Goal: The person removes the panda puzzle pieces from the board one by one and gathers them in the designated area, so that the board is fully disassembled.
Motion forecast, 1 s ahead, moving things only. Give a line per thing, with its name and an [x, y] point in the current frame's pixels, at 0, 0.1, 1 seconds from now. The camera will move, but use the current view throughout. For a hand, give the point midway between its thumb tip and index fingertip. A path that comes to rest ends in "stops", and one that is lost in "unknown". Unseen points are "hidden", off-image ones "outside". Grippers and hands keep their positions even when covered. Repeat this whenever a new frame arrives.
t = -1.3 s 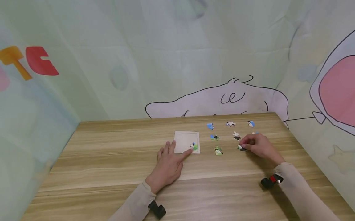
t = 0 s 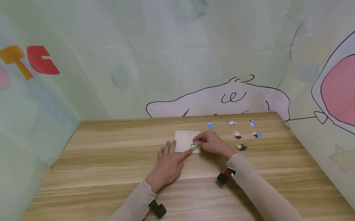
green and white panda puzzle piece: [195, 146] [194, 146] [208, 138]
right hand: [189, 141] [188, 141] [200, 133]

